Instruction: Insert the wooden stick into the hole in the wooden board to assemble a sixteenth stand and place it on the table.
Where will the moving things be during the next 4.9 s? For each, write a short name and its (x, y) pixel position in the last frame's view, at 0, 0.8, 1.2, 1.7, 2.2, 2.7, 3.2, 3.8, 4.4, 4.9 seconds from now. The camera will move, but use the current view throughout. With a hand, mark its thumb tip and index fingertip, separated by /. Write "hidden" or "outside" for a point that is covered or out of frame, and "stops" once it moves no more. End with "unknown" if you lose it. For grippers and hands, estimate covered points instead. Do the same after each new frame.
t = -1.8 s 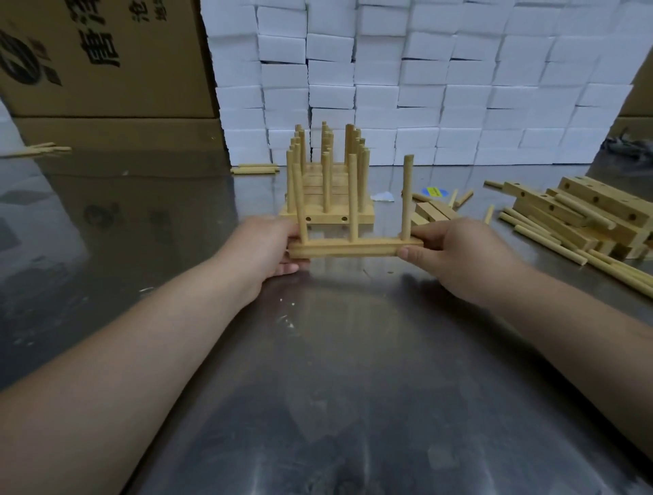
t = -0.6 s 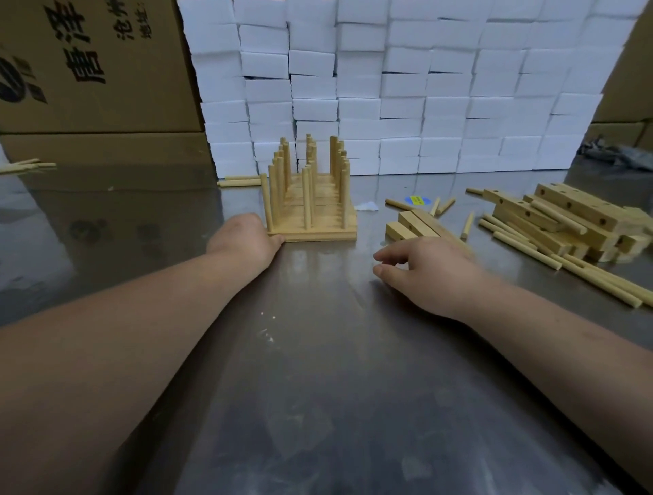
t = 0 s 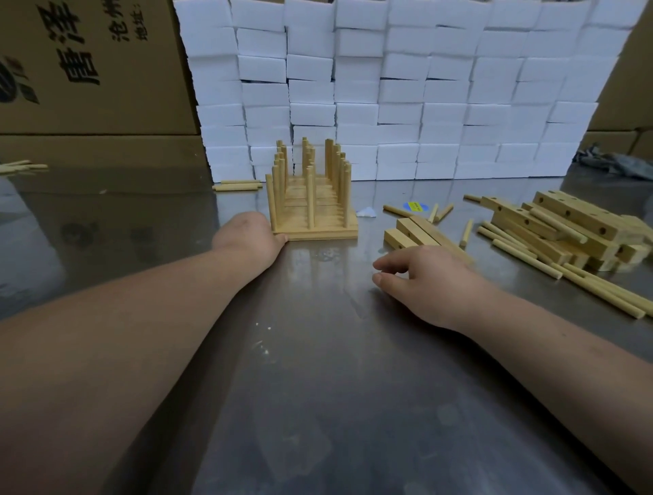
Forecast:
wooden board with holes: (399, 240) (384, 252) (377, 265) (379, 263) (379, 260) (371, 262) (356, 254) (369, 234) (337, 206) (325, 207)
wooden board with holes: (416, 233) (398, 240) (389, 254) stops
wooden board with holes: (440, 236) (428, 231) (430, 241) (407, 244) stops
wooden stick: (527, 259) (527, 259) (527, 259) (503, 257) (480, 255) (460, 254) (365, 271) (356, 250) (355, 254) (354, 256)
left hand: (285, 230)/(261, 242) (383, 282)/(377, 253) (404, 297)/(397, 259) (393, 288)/(398, 266) (386, 288)/(396, 266) (371, 279)/(359, 259) (342, 259)/(332, 259) (308, 219)/(328, 235) (310, 223)/(334, 230) (311, 223)/(345, 234)
right hand: (369, 267)/(366, 255) (393, 267)/(389, 244) (437, 246)/(416, 234) (479, 249)/(461, 222) (489, 257)/(484, 244) (482, 260)/(466, 251) (369, 260)/(354, 251) (369, 253)/(347, 236) (369, 254)/(369, 260) (372, 250)/(369, 264)

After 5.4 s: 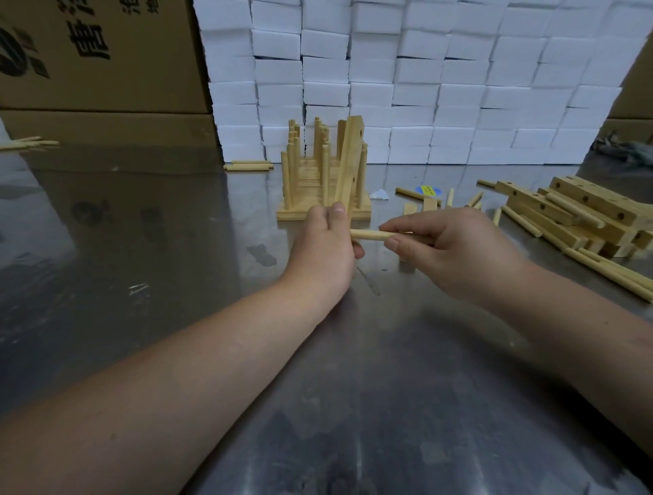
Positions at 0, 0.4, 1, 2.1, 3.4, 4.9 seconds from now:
wooden board with holes: (347, 179) (348, 182) (355, 178) (350, 182) (370, 202) (372, 198)
wooden stick: (384, 236) (376, 236) (379, 237) (395, 242) (410, 255) (403, 284)
wooden stick: (497, 217) (497, 217) (497, 217) (452, 224) (407, 208) (397, 214)
left hand: (336, 195)/(352, 211) (333, 195)/(352, 224) (346, 196)/(356, 228) (338, 196)/(354, 218) (349, 216)/(378, 207) (360, 200)/(368, 175)
right hand: (382, 238)/(370, 227) (377, 237)/(367, 233) (381, 215)/(382, 246) (467, 220)/(463, 229) (414, 201)/(411, 214) (402, 208)/(397, 225)

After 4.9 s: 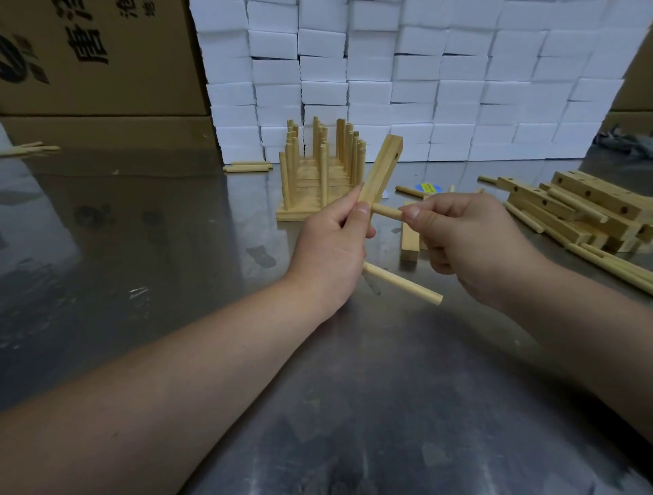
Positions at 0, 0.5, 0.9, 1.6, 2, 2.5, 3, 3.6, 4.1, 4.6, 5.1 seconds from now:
wooden board with holes: (370, 197) (353, 202) (367, 208) (370, 211) (371, 213) (371, 213) (378, 212) stops
wooden stick: (403, 284) (395, 270) (397, 283) (397, 289) (397, 290) (396, 291) (404, 290) (402, 298) (400, 300) stops
wooden stick: (396, 213) (401, 218) (412, 231) (415, 237) (415, 239) (415, 240) (427, 236) (428, 245) (428, 247) stops
left hand: (358, 200)/(366, 174) (344, 205)/(348, 190) (355, 209)/(364, 193) (361, 209)/(372, 193) (361, 211)/(373, 195) (361, 213)/(373, 196) (366, 212)/(370, 186) (369, 217)/(385, 195) (377, 212)/(387, 191) (376, 214)/(392, 197) (380, 215)/(401, 193)
right hand: (401, 206)/(397, 224) (459, 178)/(441, 205) (493, 245)/(504, 259) (506, 238)/(507, 238) (496, 238)/(495, 232) (495, 242)/(493, 241) (432, 202)/(419, 187) (427, 207)/(416, 194) (442, 202)/(434, 200) (439, 195)/(428, 182) (437, 187)/(424, 182)

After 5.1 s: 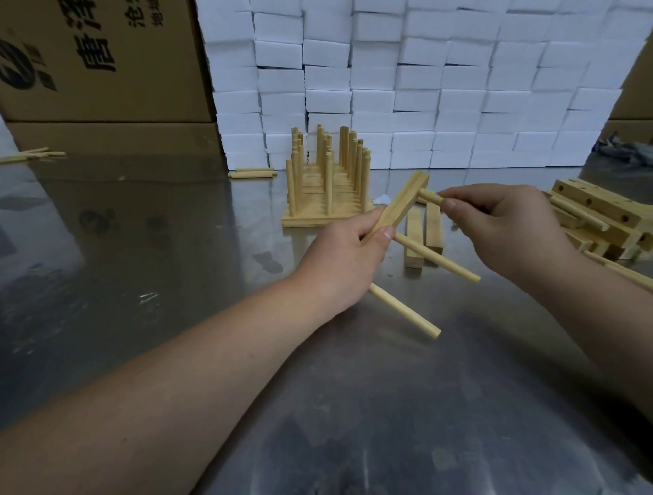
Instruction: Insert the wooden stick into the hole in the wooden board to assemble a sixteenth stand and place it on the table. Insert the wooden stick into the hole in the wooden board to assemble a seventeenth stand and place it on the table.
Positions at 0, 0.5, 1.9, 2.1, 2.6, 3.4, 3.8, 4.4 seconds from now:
wooden board with holes: (389, 221) (387, 224) (367, 232) (379, 226) (358, 237) (335, 229) (336, 225) (306, 228)
wooden board with holes: (414, 235) (414, 235) (414, 235) (414, 235) (414, 235) (424, 231) (424, 227) (427, 233)
wooden stick: (405, 310) (398, 312) (314, 186) (331, 177) (307, 201) (291, 198) stops
wooden stick: (437, 258) (431, 262) (371, 183) (384, 177) (356, 197) (332, 193) stops
wooden stick: (438, 199) (435, 204) (429, 176) (438, 178) (409, 196) (372, 188) (374, 187) (379, 175)
left hand: (386, 222)/(406, 201) (384, 223)/(398, 200) (314, 212)/(347, 226) (331, 216)/(332, 215) (319, 235)/(302, 223) (298, 226)/(271, 230) (293, 221)/(269, 224) (422, 276)/(421, 242)
right hand: (442, 195)/(429, 190) (441, 199)/(432, 211) (410, 231)/(410, 219) (419, 226)/(422, 218) (414, 242)/(406, 215) (401, 252)/(396, 233) (399, 253)/(396, 234) (478, 214)/(459, 199)

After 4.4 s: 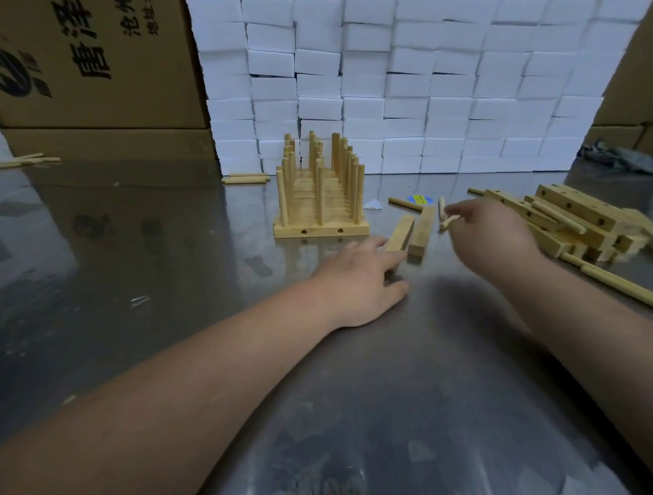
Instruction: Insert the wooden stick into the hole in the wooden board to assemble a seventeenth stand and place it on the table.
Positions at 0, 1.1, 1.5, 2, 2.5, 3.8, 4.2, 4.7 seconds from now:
wooden board with holes: (399, 237) (355, 196) (361, 199) (346, 204) (361, 203) (362, 191) (365, 197) (359, 198)
wooden stick: hidden (402, 210) (379, 240) (371, 243) (384, 244) (372, 245) (372, 249) (390, 256)
left hand: (408, 278)/(407, 245) (329, 216)/(341, 231) (345, 218)/(370, 223) (338, 222)/(356, 235) (349, 214)/(366, 233) (357, 213)/(359, 238) (359, 213)/(362, 240) (367, 221)/(368, 234)
right hand: (461, 218)/(443, 204) (428, 207)/(404, 193) (376, 241)/(369, 240) (375, 238)/(371, 243) (379, 240)/(371, 238) (372, 234)/(377, 256) (374, 233)/(377, 258) (386, 227)/(388, 263)

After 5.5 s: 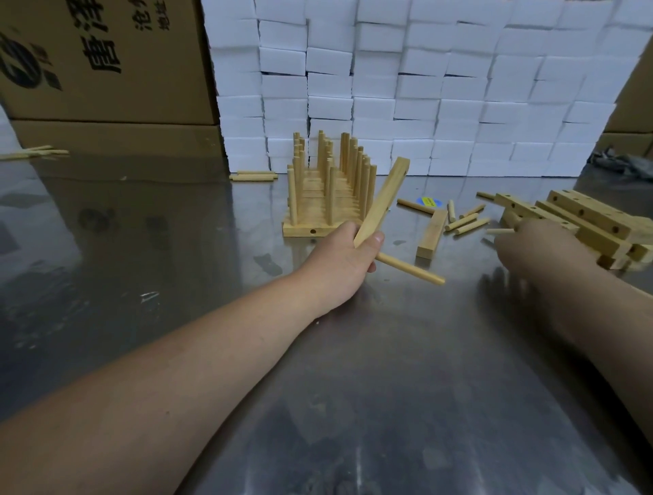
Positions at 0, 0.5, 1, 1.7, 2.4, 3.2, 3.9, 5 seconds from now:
wooden board with holes: (381, 204) (381, 205) (376, 201) (376, 201) (375, 204) (363, 215) (365, 221) (373, 208)
wooden stick: (410, 268) (410, 269) (408, 264) (407, 263) (393, 260) (382, 266) (388, 285) (390, 284)
wooden stick: (502, 232) (485, 224) stops
wooden stick: hidden hidden hidden (431, 260) (414, 216) (408, 227) (409, 237) (408, 231)
left hand: (382, 227)/(382, 242) (381, 226)/(382, 241) (376, 223)/(376, 241) (374, 222)/(376, 238) (352, 208)/(365, 224) (340, 231)/(367, 221) (357, 225)/(375, 218) (362, 214)/(384, 188)
right hand: (507, 239)/(515, 254) (503, 250)/(509, 232) (518, 256)/(525, 259) (436, 258)/(425, 235) (435, 226)/(430, 235) (422, 231)/(405, 224) (414, 239)/(399, 242) (412, 220)/(396, 244)

